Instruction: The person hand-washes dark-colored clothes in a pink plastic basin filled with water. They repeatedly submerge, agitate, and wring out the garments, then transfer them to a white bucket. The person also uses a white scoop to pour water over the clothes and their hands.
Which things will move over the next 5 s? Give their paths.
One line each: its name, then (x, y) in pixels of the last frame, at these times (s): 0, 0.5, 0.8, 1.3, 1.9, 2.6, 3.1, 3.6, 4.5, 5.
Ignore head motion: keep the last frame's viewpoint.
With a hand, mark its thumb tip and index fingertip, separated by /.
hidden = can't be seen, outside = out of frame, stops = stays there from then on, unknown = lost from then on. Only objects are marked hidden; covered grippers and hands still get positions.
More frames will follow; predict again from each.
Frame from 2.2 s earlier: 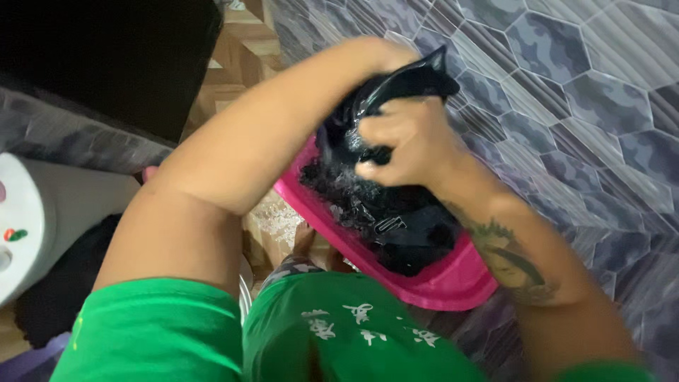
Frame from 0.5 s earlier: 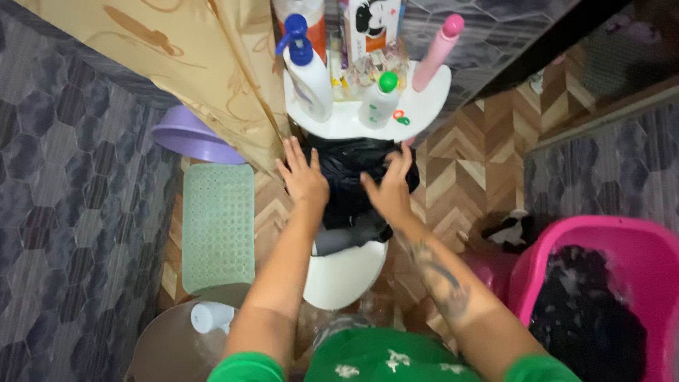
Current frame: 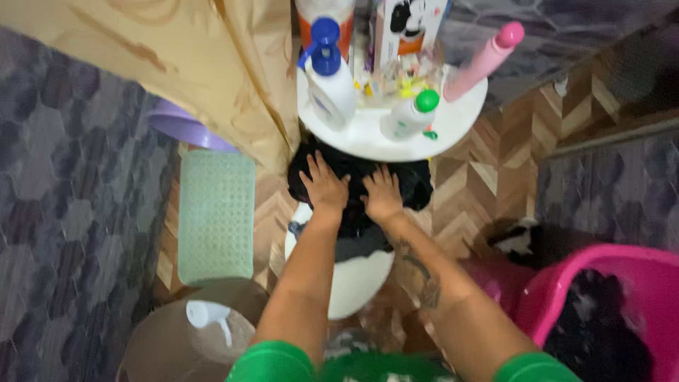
black garment: (359, 186) (356, 181) (333, 161) stops
black garment with red trim: hidden hidden hidden (600, 318) (555, 308) outside (609, 313) (586, 309) (571, 308) outside
left hand: (348, 175)/(319, 157) (356, 199)/(328, 163) (470, 238)/(484, 199) (605, 316)/(639, 294) (550, 298)/(546, 279) outside (579, 299)/(585, 277) (574, 323)/(573, 310) (557, 301)/(570, 289) outside
right hand: (361, 200)/(364, 175) (389, 193)/(397, 189) (477, 227)/(482, 221) (603, 331)/(647, 334) (559, 320)/(553, 323) outside (619, 344)/(670, 370) (568, 328)/(585, 331) (556, 332)/(597, 323) (644, 357)/(669, 351)

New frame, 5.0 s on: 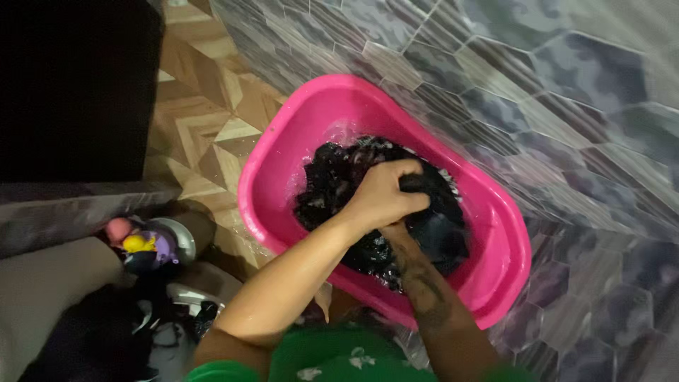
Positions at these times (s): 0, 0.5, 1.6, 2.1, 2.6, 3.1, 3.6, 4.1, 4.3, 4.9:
black garment with red trim: (408, 191) (391, 115) (469, 118) (453, 60) (310, 93) (135, 329) (91, 344) (138, 308) (136, 318) (91, 329)
left hand: (417, 202)/(415, 185) (386, 218)/(331, 97) (461, 219)/(484, 166) (462, 176)/(455, 128) (327, 183)/(273, 156) outside outside outside/(52, 379) outside (167, 332)/(128, 317)
right hand: (356, 205)/(368, 171) (438, 147)/(428, 105) (558, 158)/(541, 143) (422, 227)/(411, 183) (323, 211)/(324, 192) outside outside (101, 376)/(74, 357) outside/(68, 361) (237, 265)/(233, 237)

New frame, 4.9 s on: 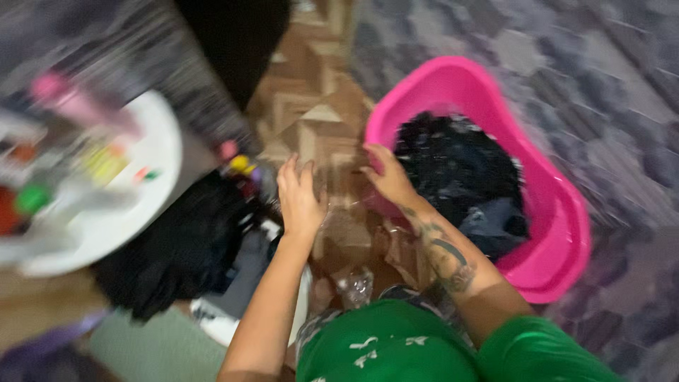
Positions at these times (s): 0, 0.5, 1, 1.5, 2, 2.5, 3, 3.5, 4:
black garment: hidden (407, 166) (408, 189) (416, 162) (398, 187) (387, 183) (404, 188) (472, 164) (537, 132)
left hand: (322, 190)/(310, 161) (417, 150)/(418, 131) (421, 152)/(403, 149) (456, 136)/(448, 136) (407, 177)/(403, 164) (427, 126)/(431, 126) (422, 177)/(412, 154) (468, 126)/(468, 109) (611, 82)/(623, 56)
right hand: (366, 170)/(368, 148) (429, 128)/(436, 109) (456, 158)/(448, 157) (462, 124)/(472, 117) (424, 161)/(430, 143) (412, 152)/(420, 146) (423, 181)/(429, 168) (555, 130)/(523, 131) (622, 107)/(597, 89)

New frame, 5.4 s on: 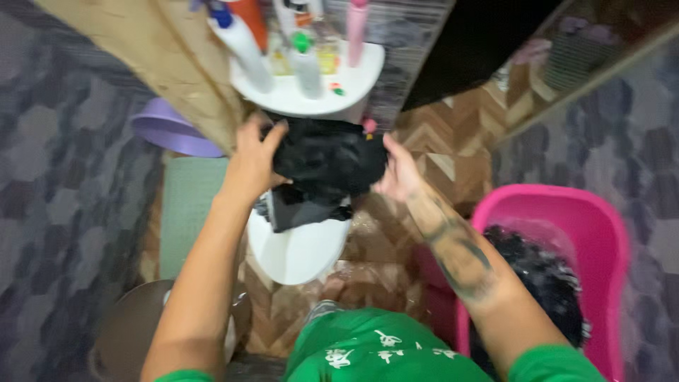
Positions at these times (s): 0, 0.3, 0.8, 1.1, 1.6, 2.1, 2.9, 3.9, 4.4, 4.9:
black garment: (329, 157) (309, 155) (309, 139) stops
large black garment: hidden hidden hidden (547, 302) (521, 291) (662, 325) outside (558, 279) (540, 281) (566, 273)
left hand: (279, 182)/(285, 135) (274, 196)/(277, 146) (421, 197)/(455, 171) (509, 264)/(551, 257) (494, 270)/(518, 257) (551, 303)/(581, 276) (567, 300)/(614, 285) (526, 266)/(540, 244) (531, 252)/(516, 241) (550, 267)/(545, 278)
right hand: (388, 140)/(366, 148) (331, 143)/(341, 132) (445, 185)/(458, 172) (548, 312)/(558, 313) (500, 303)/(510, 307) outside outside (534, 293)/(571, 311) (516, 315)/(532, 320) (541, 271)/(550, 271)

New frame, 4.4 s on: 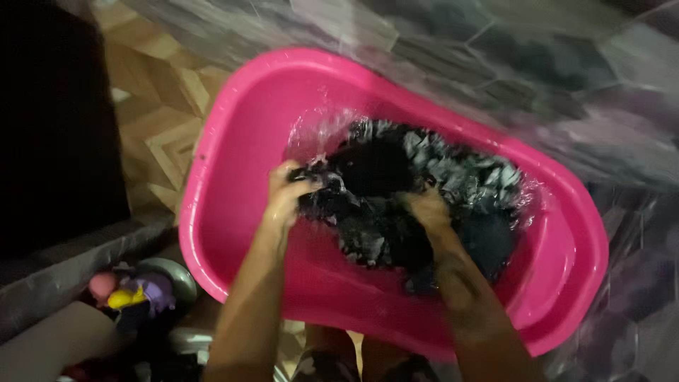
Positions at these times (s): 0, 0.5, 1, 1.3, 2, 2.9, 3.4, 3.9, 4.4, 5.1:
large black garment: (366, 175) (347, 204) (365, 199) (364, 201) hidden outside hidden hidden (491, 271) hidden
left hand: (322, 177)/(308, 170) (346, 176)/(363, 173) (352, 209)/(330, 198) (351, 186)/(339, 173) unknown
right hand: (404, 196)/(419, 171) (331, 246)/(336, 226) (370, 229)/(395, 195) (400, 231)/(418, 181) (617, 225)/outside (622, 288)/(443, 257) (651, 376)/(664, 325) unknown

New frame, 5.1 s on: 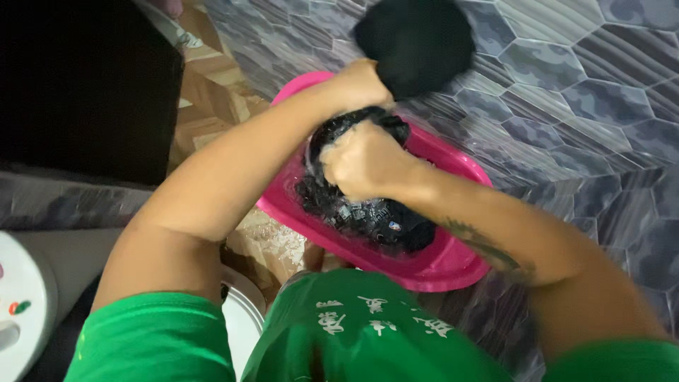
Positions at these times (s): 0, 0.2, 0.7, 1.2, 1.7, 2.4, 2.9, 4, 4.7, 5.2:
large black garment: (403, 64) (405, 115) (262, 147) outside (86, 358) (94, 349) (66, 373) hidden hidden hidden
left hand: (384, 104)/(377, 89) (380, 100)/(387, 83) (266, 182)/(248, 138) outside (126, 371)/(75, 369) (103, 363)/(74, 354) outside/(57, 377) unknown
right hand: (345, 185)/(345, 175) (342, 184)/(340, 166) (333, 167)/(326, 102) (153, 348)/(91, 305) (131, 354)/(95, 338) (126, 345)/(87, 323) (112, 339)/(59, 312) unknown

